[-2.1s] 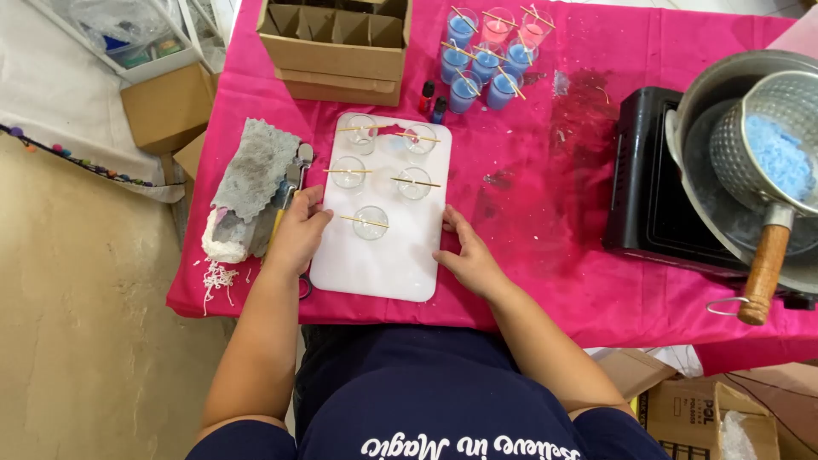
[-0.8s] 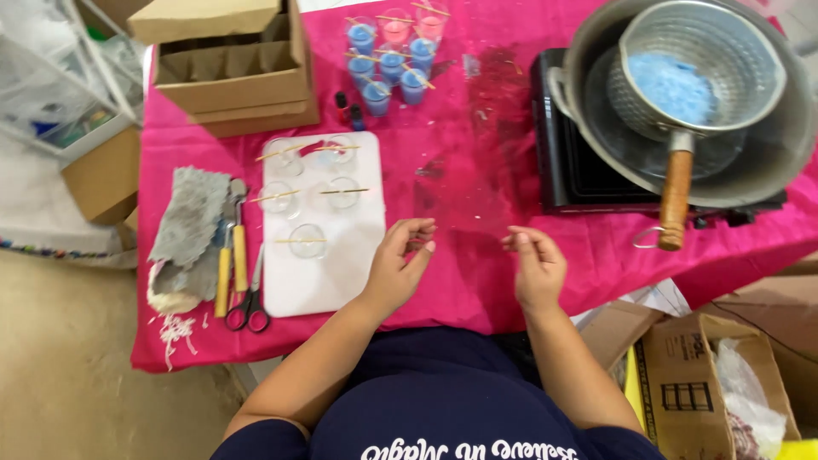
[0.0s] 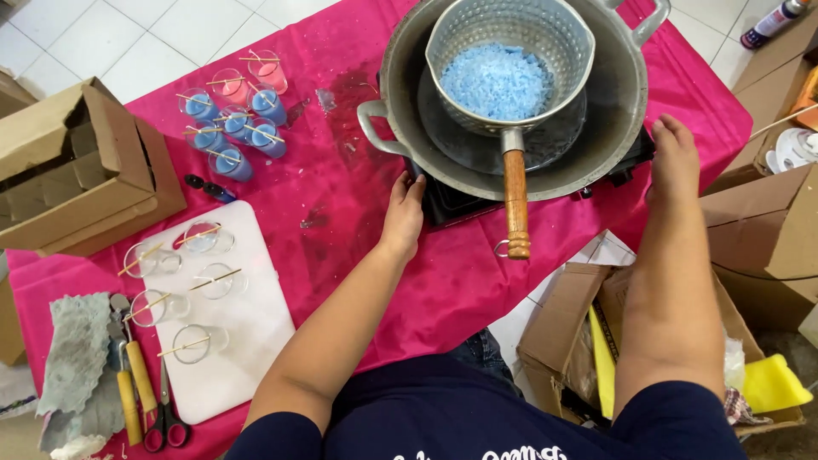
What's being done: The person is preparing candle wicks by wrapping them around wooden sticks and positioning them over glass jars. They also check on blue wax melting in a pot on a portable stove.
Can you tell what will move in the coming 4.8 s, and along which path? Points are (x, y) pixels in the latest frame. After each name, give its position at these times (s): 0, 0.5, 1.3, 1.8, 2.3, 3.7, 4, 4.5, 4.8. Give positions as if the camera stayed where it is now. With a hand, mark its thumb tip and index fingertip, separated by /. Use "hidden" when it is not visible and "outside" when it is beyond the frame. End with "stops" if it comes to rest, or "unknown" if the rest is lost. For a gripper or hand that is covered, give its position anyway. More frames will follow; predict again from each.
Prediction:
black portable stove with wok and wax pot: (518, 121) (509, 117) (496, 124) (452, 153) (398, 182) (382, 182) (387, 181) (408, 176) (416, 172)
left hand: (420, 176)/(405, 172) (418, 168)/(424, 158) (410, 177)/(415, 168) (365, 217)/(371, 208) (305, 247)/(314, 237) (284, 241)/(292, 227) (285, 242)/(293, 227) (298, 237)/(307, 223) (309, 230)/(316, 213)
right hand: (657, 124)/(661, 114) (611, 109)/(608, 120) (609, 119)/(606, 130) (574, 148)/(571, 154) (526, 175)/(521, 175) (501, 183)/(498, 177) (507, 184)/(504, 178) (529, 183)/(523, 180) (537, 181)/(529, 179)

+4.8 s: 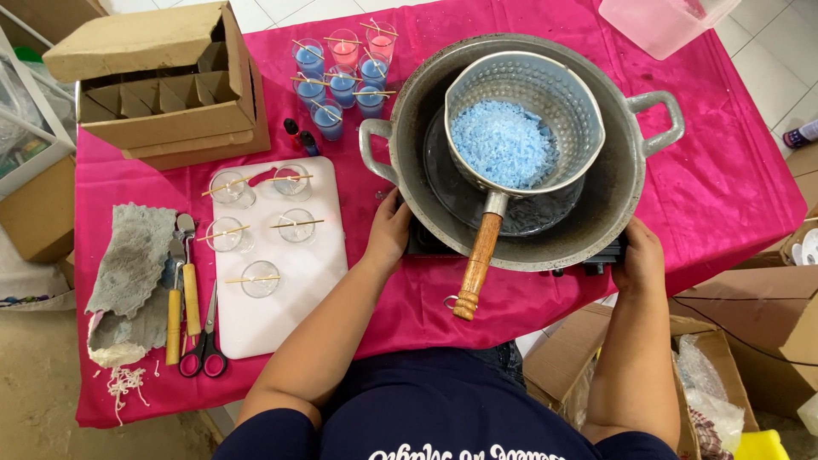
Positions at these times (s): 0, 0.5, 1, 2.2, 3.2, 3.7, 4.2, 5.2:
left hand: (419, 195)/(423, 183) (420, 188)/(421, 175) (432, 197)/(413, 182) (418, 205)/(397, 184) (416, 240)/(401, 200) stops
right hand: (623, 214)/(615, 210) (623, 211)/(616, 208) (635, 222)/(648, 212) (433, 318)/(422, 300) (604, 266)/(579, 265) (601, 265)/(584, 267) (603, 265)/(585, 267) (587, 266)/(589, 269)

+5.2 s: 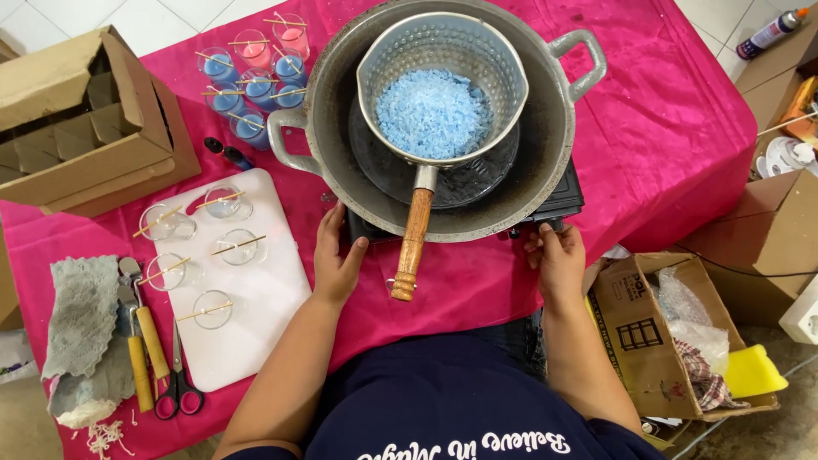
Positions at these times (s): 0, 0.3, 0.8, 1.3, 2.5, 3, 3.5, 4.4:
left hand: (362, 239)/(340, 204) (361, 240)/(339, 205) (361, 243)/(339, 207) (349, 242)/(336, 209) (317, 237)/(316, 213) stops

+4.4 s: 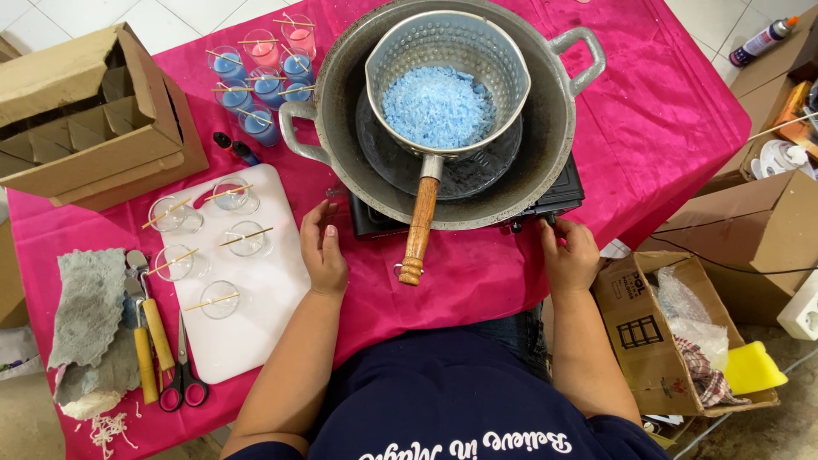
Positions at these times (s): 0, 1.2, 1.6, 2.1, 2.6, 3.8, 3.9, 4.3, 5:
left hand: (328, 226)/(327, 203) (326, 228)/(326, 204) (326, 229)/(341, 224) (373, 265)/(379, 261) (376, 310)/(374, 293) (116, 292)/(116, 284) (61, 253)/(63, 241) (59, 144)/(66, 136) (68, 121)/(85, 119)
right hand: (545, 222)/(555, 224) (496, 263)/(518, 260) (423, 293)/(450, 307) (418, 294)/(444, 304) (408, 294)/(434, 299) (157, 288)/(154, 282) (109, 246)/(99, 240) (72, 127)/(71, 118) (60, 110)/(63, 116)

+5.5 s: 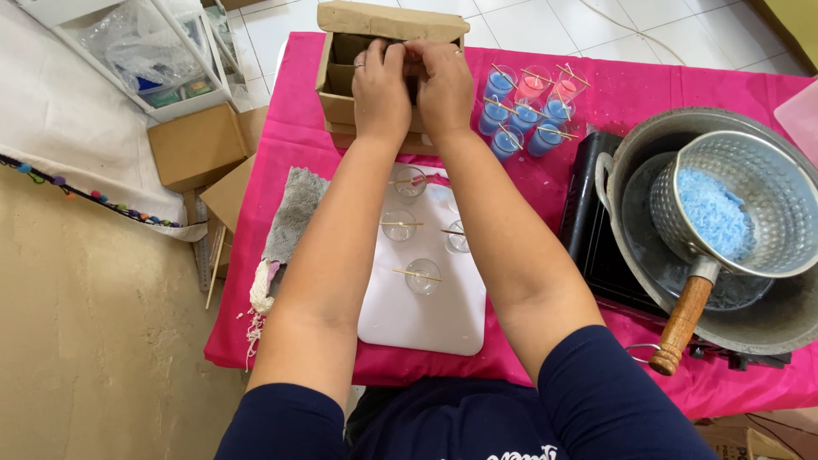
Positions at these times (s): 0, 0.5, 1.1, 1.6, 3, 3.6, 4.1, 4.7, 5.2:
small clear glass jar: hidden (429, 78) (491, 262) (463, 292) (455, 292) stops
thin wooden stick: hidden hidden hidden hidden hidden hidden hidden (302, 315) (400, 307)
left hand: (402, 67)/(400, 51) (421, 99)/(425, 90) (467, 305)/(453, 231) (427, 299)/(416, 251) (339, 285)/(319, 264) (268, 308)/(272, 304) (285, 331)/(296, 335) (293, 330)/(296, 318) (386, 323)/(382, 321)
right hand: (420, 63)/(405, 47) (433, 101)/(462, 62) (469, 284)/(513, 229) (452, 314)/(469, 268) (450, 328)/(475, 304) (333, 336)/(322, 323) (320, 314)/(321, 316) (315, 308)/(310, 306) (423, 296)/(418, 287)

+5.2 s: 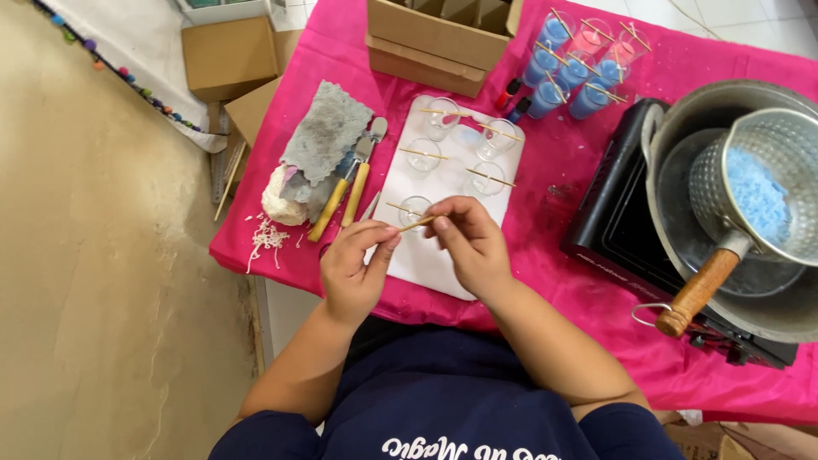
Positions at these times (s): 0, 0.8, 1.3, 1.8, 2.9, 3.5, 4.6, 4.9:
thin wooden stick: (415, 225) (468, 235) stops
ball of white wick string: (281, 201) (281, 201) (281, 201) (281, 201) (275, 191) (343, 224) (514, 300) (510, 296)
left hand: (399, 235)/(396, 231) (450, 235)/(458, 233) (449, 237)/(456, 229) (313, 207)/(302, 191) (295, 222)/(259, 179) (327, 268)/(303, 194) (510, 321)/(518, 283) (504, 314)/(528, 320)
right hand: (440, 220)/(436, 211) (488, 233)/(489, 231) (497, 228)/(508, 216) (366, 253)/(373, 227) (307, 236)/(265, 187) (389, 255)/(381, 162) (532, 323)/(544, 288) (532, 306)/(535, 302)

